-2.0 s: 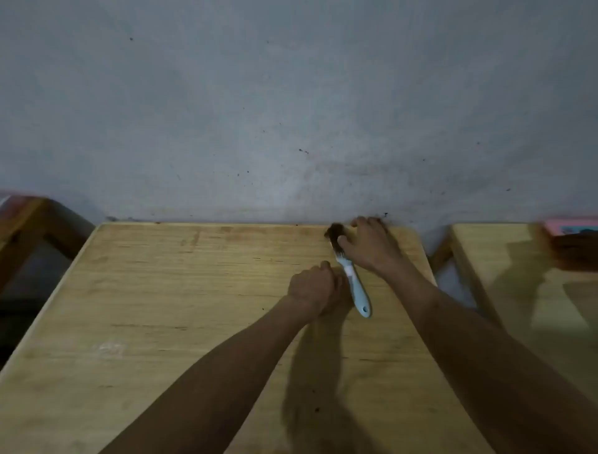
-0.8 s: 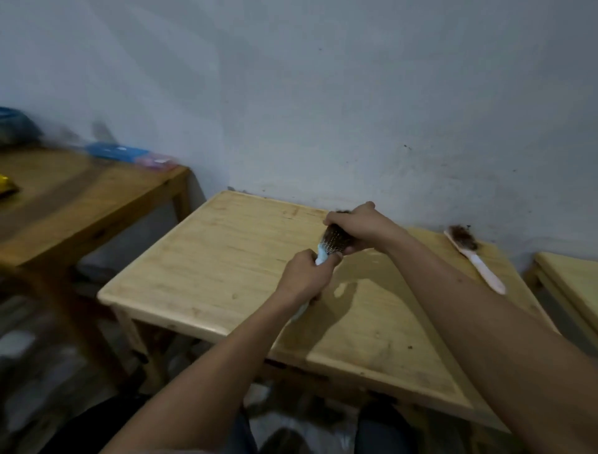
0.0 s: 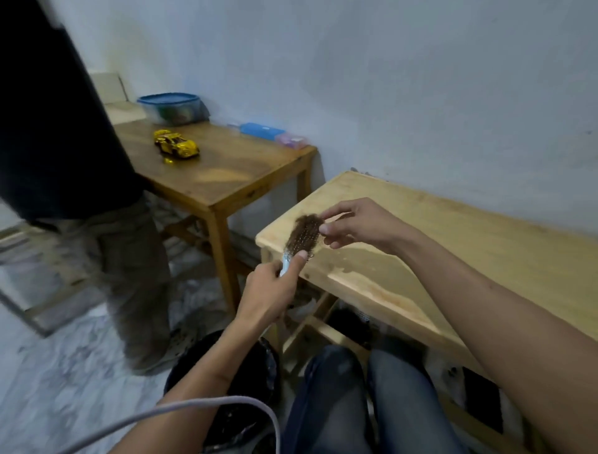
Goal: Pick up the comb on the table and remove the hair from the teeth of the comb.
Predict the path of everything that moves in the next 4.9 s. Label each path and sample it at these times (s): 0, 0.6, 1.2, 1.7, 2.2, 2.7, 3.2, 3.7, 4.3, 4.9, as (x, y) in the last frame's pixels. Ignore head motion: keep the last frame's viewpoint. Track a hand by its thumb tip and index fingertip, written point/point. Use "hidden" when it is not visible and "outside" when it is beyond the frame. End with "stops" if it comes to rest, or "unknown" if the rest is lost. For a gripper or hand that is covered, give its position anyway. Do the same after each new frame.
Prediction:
light blue hairbrush: (289, 257) (168, 336) (131, 395) (112, 425) (92, 424) (167, 374) (147, 379) (153, 366) (153, 357) (157, 349)
clump of brown hair: (306, 231) (183, 302) (147, 358) (143, 369) (93, 401) (185, 343) (163, 349) (188, 332) (192, 337) (187, 351)
left hand: (304, 248)/(295, 284) (183, 324)/(170, 370) (145, 385)/(118, 442) (113, 410)/outside (96, 409)/(115, 448) (181, 362)/(166, 405) (159, 366)/(142, 416) (168, 359)/(149, 405) (167, 353)/(149, 398) (172, 342)/(144, 390)
right hand: (324, 233)/(322, 224) (210, 281)/(210, 283) (184, 315)/(186, 318) (189, 328)/(189, 331) (239, 289)/(237, 289) (203, 316)/(204, 307) (211, 308)/(210, 310) (209, 308)/(209, 312) (204, 313)/(204, 314) (187, 339)/(184, 332)

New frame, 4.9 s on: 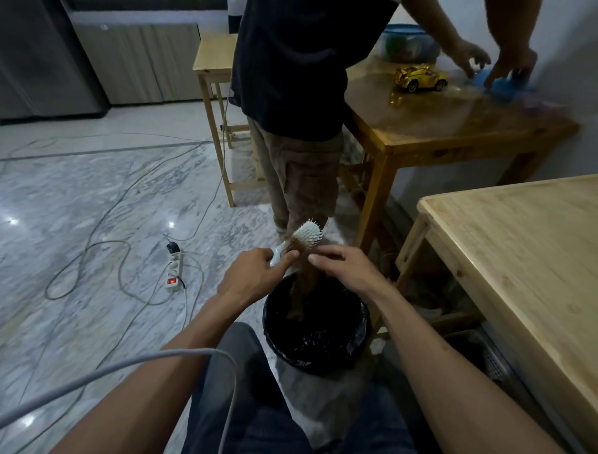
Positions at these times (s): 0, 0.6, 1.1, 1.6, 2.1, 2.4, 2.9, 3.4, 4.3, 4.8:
light blue hairbrush: (285, 248) (284, 245) (292, 259) (281, 251) (284, 256) (276, 261) (273, 252) (277, 252) (283, 249) (265, 252)
clump of brown hair: (305, 266) (316, 259) (316, 261) (312, 262) (313, 272) (310, 264) (316, 269) (307, 298) (328, 304) (333, 289)
left hand: (297, 250)/(262, 271) (295, 244)/(271, 273) (289, 280)/(283, 281) (278, 273)/(270, 276) (279, 279)/(273, 282) (268, 283)/(258, 289) (267, 272)/(262, 275) (269, 272)/(258, 279) (279, 268)/(269, 276) (262, 273)/(254, 279)
right hand: (309, 256)/(311, 250) (334, 236)/(329, 238) (338, 263)/(336, 263) (331, 268)/(321, 250) (314, 255)/(314, 256) (324, 255)/(323, 256) (332, 271)/(317, 249) (329, 247)/(329, 246) (329, 234)/(329, 255) (334, 238)/(323, 246)

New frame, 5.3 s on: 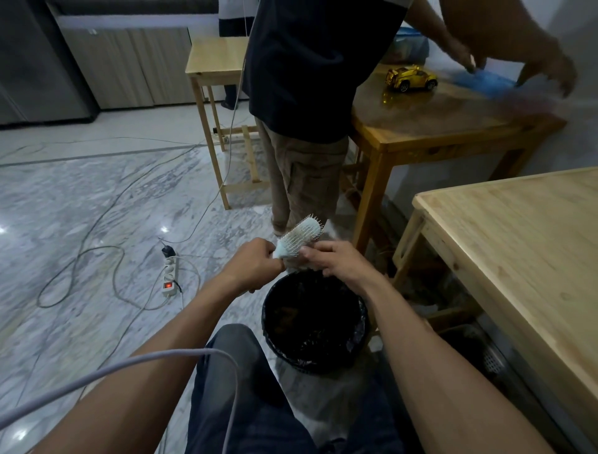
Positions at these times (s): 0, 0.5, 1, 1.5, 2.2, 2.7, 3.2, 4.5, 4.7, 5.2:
light blue hairbrush: (286, 246) (277, 245) (277, 245) (281, 243) (278, 237) (276, 236) (298, 240) (288, 255) (295, 252) (314, 227)
left hand: (283, 261)/(275, 268) (272, 262)/(268, 267) (266, 264)/(262, 269) (281, 256)/(273, 259) (267, 252)/(266, 252) (269, 248)/(265, 240) (288, 251)/(287, 240) (279, 263)/(276, 275) (287, 257)/(285, 263) (306, 245)/(298, 240)
right hand: (300, 251)/(300, 253) (327, 256)/(320, 250) (322, 237)/(321, 244) (324, 228)/(330, 228) (325, 232)/(322, 243) (332, 260)/(319, 248) (306, 237)/(308, 249) (313, 250)/(320, 242) (313, 236)/(315, 243) (336, 207)/(332, 211)

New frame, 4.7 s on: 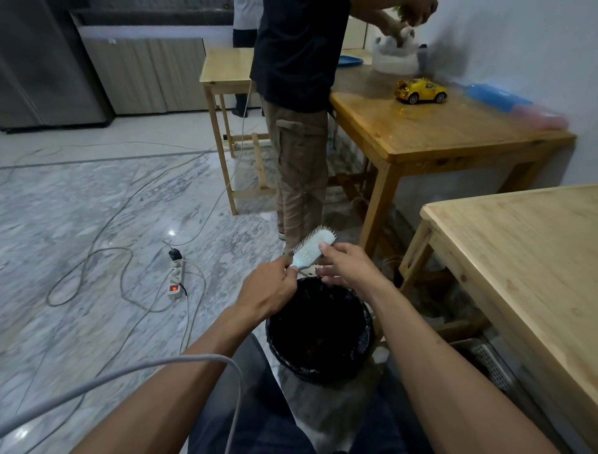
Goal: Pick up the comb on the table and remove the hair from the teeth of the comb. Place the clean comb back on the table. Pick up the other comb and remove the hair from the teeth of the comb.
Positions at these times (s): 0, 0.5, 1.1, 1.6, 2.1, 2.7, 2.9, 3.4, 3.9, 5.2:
light blue hairbrush: (302, 259) (321, 234) (430, 204) outside outside outside outside outside outside hidden
left hand: (294, 264)/(292, 269) (313, 252)/(305, 247) (426, 229)/(417, 217) outside outside outside outside outside unknown
right hand: (320, 243)/(322, 250) (344, 215)/(340, 219) (486, 186)/(480, 193) outside outside outside outside outside unknown

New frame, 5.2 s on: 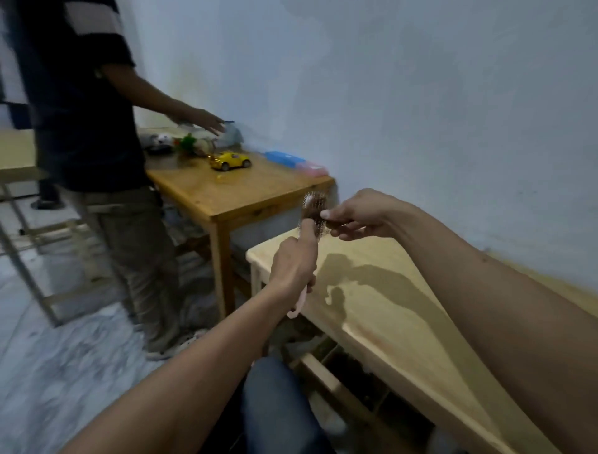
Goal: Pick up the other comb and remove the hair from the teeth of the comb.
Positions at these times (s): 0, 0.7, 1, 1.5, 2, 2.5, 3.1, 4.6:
pink hairbrush: (309, 234) (139, 358) (136, 385) (138, 349) (99, 389) (52, 422) (130, 356) (81, 347)
clump of brown hair: (315, 208) (153, 329) (143, 354) (158, 326) (130, 358) (74, 396) (154, 343) (139, 346)
left hand: (308, 219)/(318, 252) (154, 347)/(148, 375) (139, 373)/(141, 399) (142, 334)/(144, 377) (116, 371)/(91, 432) (73, 398)/outside (139, 350)/(117, 396) (78, 342)/(70, 393)
right hand: (322, 218)/(328, 222) (174, 333)/(183, 334) (185, 348)/(183, 349) (174, 308)/(185, 314) (198, 301)/(197, 308) (212, 271)/(208, 277) (161, 340)/(168, 345) (170, 335)/(171, 345)

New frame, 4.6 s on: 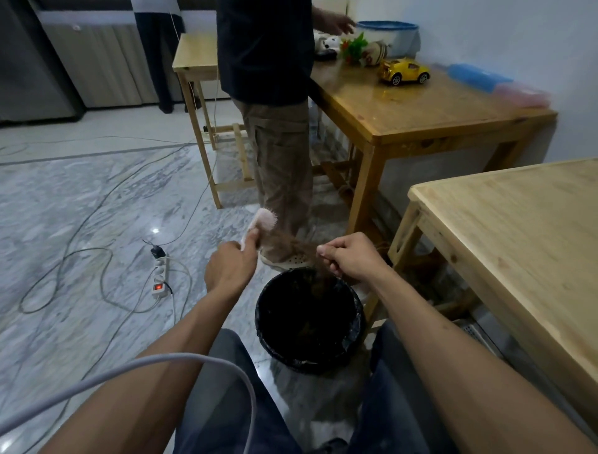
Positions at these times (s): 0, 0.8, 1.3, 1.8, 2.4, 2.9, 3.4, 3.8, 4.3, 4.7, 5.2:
pink hairbrush: (254, 229) (274, 226) (238, 235) (298, 226) (266, 225) (310, 227) (274, 230) (287, 225) (297, 237) (270, 240) (263, 247)
clump of brown hair: (294, 247) (296, 250) (302, 267) (305, 274) (324, 291) (307, 273) (318, 295) hidden hidden hidden hidden
left hand: (253, 225)/(242, 262) (280, 226)/(265, 251) (241, 233)/(230, 265) (301, 227)/(285, 242) (262, 226)/(259, 250) (291, 247)/(305, 228) (263, 248)/(265, 239) (273, 237)/(278, 222) (290, 248)/(288, 236) (254, 256)/(258, 252) (256, 261)/(252, 258)
right hand: (320, 248)/(319, 257) (304, 237)/(305, 237) (337, 251)/(337, 262) (307, 247)/(305, 250) (322, 254)/(319, 243) (310, 234)/(313, 249) (322, 232)/(317, 241) (333, 228)/(329, 250) (308, 233)/(309, 243) (328, 251)/(334, 243) (329, 259)/(320, 254)

